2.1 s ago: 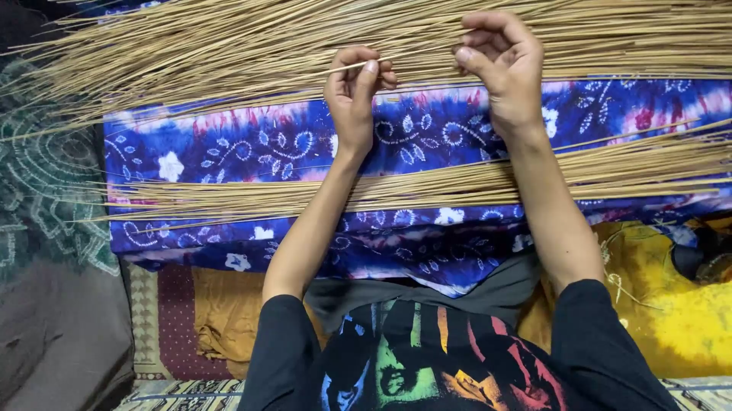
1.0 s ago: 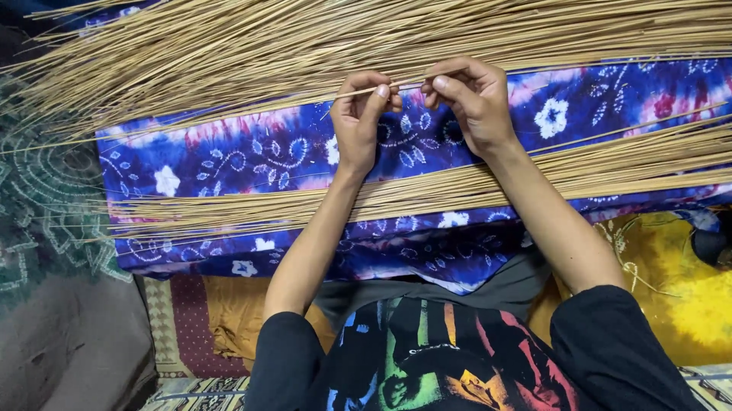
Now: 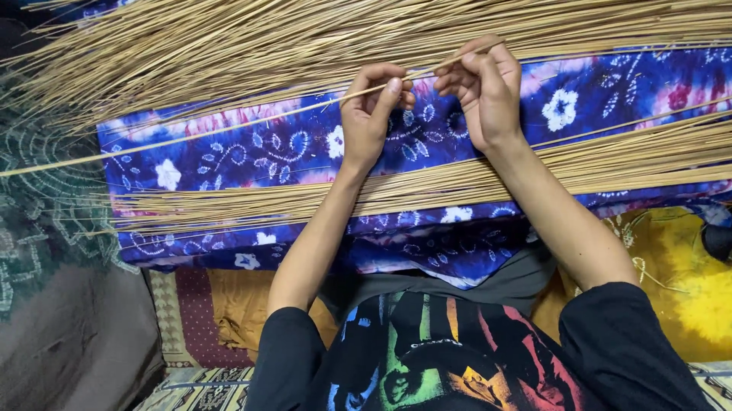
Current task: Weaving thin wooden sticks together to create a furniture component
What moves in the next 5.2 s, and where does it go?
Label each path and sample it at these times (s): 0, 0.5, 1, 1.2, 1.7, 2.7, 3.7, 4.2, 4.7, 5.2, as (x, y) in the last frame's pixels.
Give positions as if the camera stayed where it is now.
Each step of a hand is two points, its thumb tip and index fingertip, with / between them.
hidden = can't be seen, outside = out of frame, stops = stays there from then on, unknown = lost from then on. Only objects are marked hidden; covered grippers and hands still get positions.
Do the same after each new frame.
thin wooden stick: (246, 124) (246, 116) (252, 116) (252, 116) (239, 151) (240, 118) (247, 110) (245, 106) (249, 109) (256, 107)
left hand: (399, 84)/(400, 71) (392, 84)/(396, 75) (391, 82)/(393, 73) (402, 89)/(402, 78) (408, 93)/(406, 78) (395, 83)/(393, 72) (400, 85)/(400, 73) (392, 82)/(390, 69) (401, 84)/(399, 71) (382, 79)/(380, 66)
right hand: (469, 60)/(466, 50) (445, 74)/(440, 60) (464, 63)/(463, 53) (433, 84)/(430, 71) (436, 75)/(423, 66) (449, 65)/(449, 56) (441, 72)/(439, 63) (445, 66)/(446, 57) (439, 73)/(440, 60) (469, 58)/(470, 44)

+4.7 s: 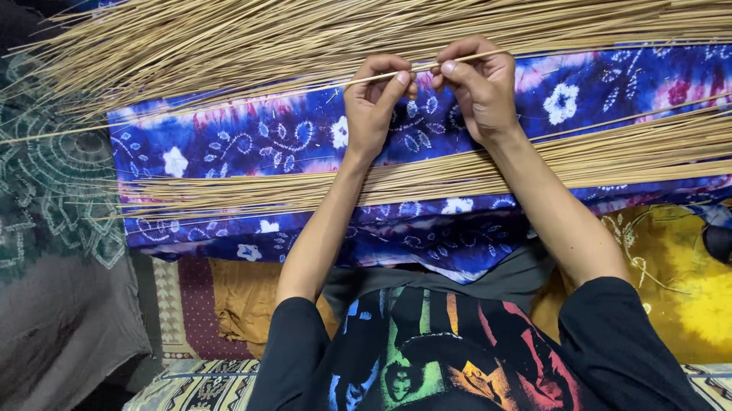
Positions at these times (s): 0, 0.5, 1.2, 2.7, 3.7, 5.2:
thin wooden stick: (257, 99) (264, 97) (265, 100) (346, 75) (390, 79) (430, 70)
left hand: (408, 78)/(406, 65) (389, 73)/(387, 60) (402, 77)/(400, 64) (387, 74)/(388, 62) (406, 81)/(408, 71) (400, 76)/(409, 68)
right hand: (445, 68)/(447, 55) (475, 53)/(476, 39) (451, 67)/(450, 56) (467, 58)/(466, 49) (442, 72)/(440, 64) (443, 67)/(440, 61)

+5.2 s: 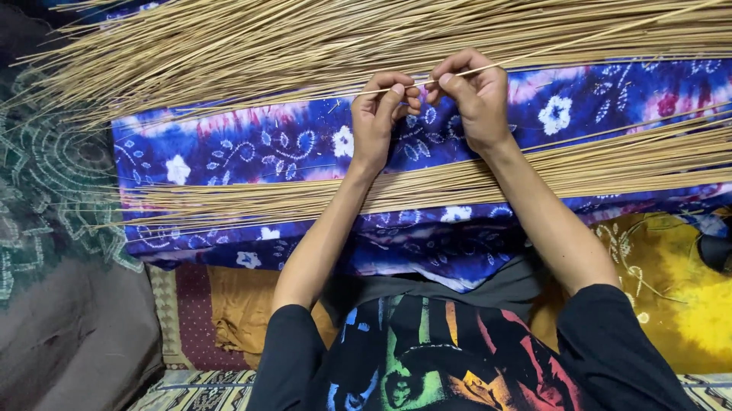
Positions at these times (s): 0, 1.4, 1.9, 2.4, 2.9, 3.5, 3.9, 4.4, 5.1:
thin wooden stick: (429, 82) (429, 81) (431, 82) (438, 76) (430, 74) (419, 75) (422, 83) (414, 84) (414, 83)
left hand: (400, 88)/(408, 81) (394, 88)/(401, 80) (401, 88)/(405, 82) (388, 85)/(394, 76) (389, 83)/(394, 75) (323, 78)/(356, 71) (408, 92)/(410, 79) (398, 94)/(399, 83) (391, 93)/(390, 84)
right hand: (442, 80)/(439, 74) (454, 73)/(450, 70) (456, 74)/(452, 70) (481, 63)/(475, 58) (466, 66)/(463, 61) (451, 77)/(451, 67) (437, 86)/(436, 77) (439, 83)/(438, 73) (442, 82)/(440, 71)

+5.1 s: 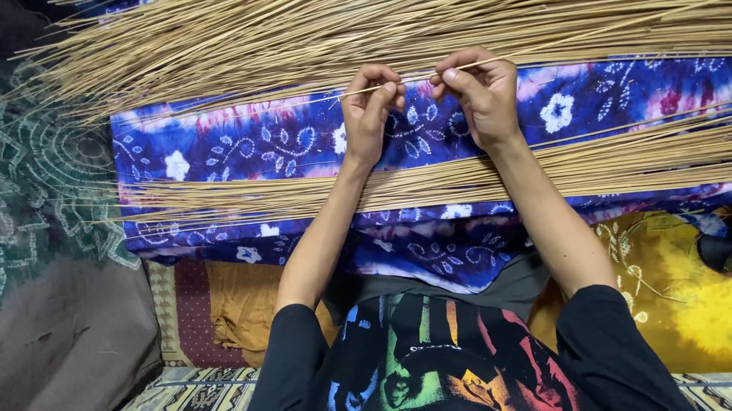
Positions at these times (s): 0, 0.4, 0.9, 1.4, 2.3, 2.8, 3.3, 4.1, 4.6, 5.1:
thin wooden stick: (417, 78) (406, 69) (404, 68) (402, 71) (345, 94) (316, 90) (296, 109) (285, 102) (280, 103) (278, 107)
left hand: (393, 88)/(393, 79) (362, 79)/(362, 70) (360, 80)/(360, 71) (368, 81)/(369, 73) (387, 87)/(389, 79) (365, 83)/(366, 74) (394, 94)/(392, 85) (392, 89)/(392, 81) (388, 90)/(386, 81) (385, 87)/(381, 78)
right hand: (446, 77)/(444, 66) (469, 60)/(470, 51) (470, 60)/(469, 51) (467, 62)/(469, 52) (446, 75)/(445, 65) (459, 67)/(459, 57) (444, 86)/(449, 72) (441, 85)/(445, 72) (453, 76)/(456, 66) (460, 67)/(462, 55)

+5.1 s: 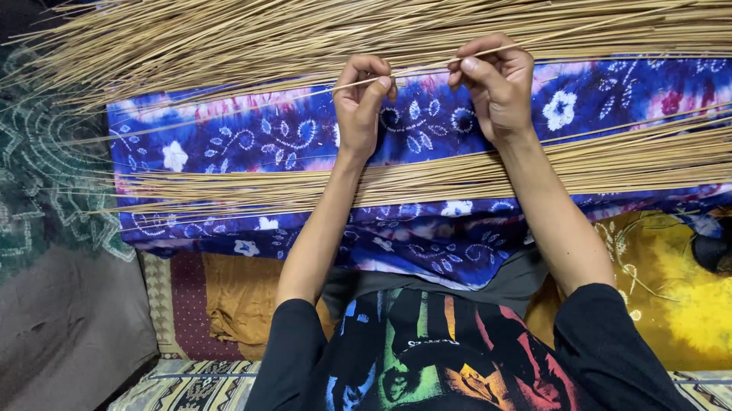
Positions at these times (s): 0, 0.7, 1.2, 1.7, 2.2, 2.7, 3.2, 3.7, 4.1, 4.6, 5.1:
thin wooden stick: (280, 100) (264, 94) (259, 88) (262, 98) (254, 105) (256, 115) (251, 115) (245, 116) stops
left hand: (388, 82)/(384, 73) (388, 83)/(383, 72) (379, 76)/(375, 65) (384, 79)/(379, 70) (390, 82)/(387, 74) (399, 86)/(393, 75) (395, 85)/(390, 76) (395, 86)/(391, 75) (407, 89)/(403, 77) (419, 93)/(409, 72) (421, 93)/(420, 81)
right hand: (464, 64)/(467, 51) (454, 69)/(457, 57) (462, 62)/(462, 50) (474, 59)/(474, 46) (468, 63)/(468, 52) (467, 65)/(469, 53) (469, 64)/(466, 53) (466, 65)/(463, 49) (444, 81)/(438, 69) (440, 87)/(438, 76) (444, 86)/(441, 75)

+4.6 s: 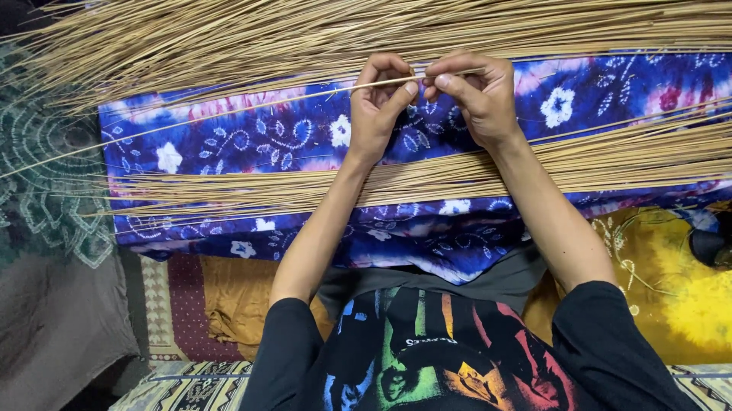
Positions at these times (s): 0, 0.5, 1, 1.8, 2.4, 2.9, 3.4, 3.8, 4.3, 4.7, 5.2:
thin wooden stick: (240, 110) (240, 111) (241, 107) (243, 114) (233, 124) (254, 115) (246, 106) (254, 111) (291, 75) (369, 110) hidden
left hand: (416, 89)/(406, 68) (418, 89)/(416, 77) (398, 80)/(401, 76) (404, 81)/(410, 72) (394, 76)/(399, 69) (381, 74)/(384, 66) (404, 80)/(410, 72) (388, 72)/(395, 65) (383, 58)/(388, 50) (285, 122)/(286, 112) (288, 192)/(281, 187)
right hand: (437, 82)/(435, 72) (441, 82)/(438, 70) (451, 71)/(449, 58) (439, 82)/(437, 70) (480, 54)/(475, 45) (484, 45)/(472, 38) (428, 82)/(425, 69) (510, 32)/(516, 23) (490, 41)/(490, 31) (642, 76)/(642, 74) (680, 125)/(662, 152)

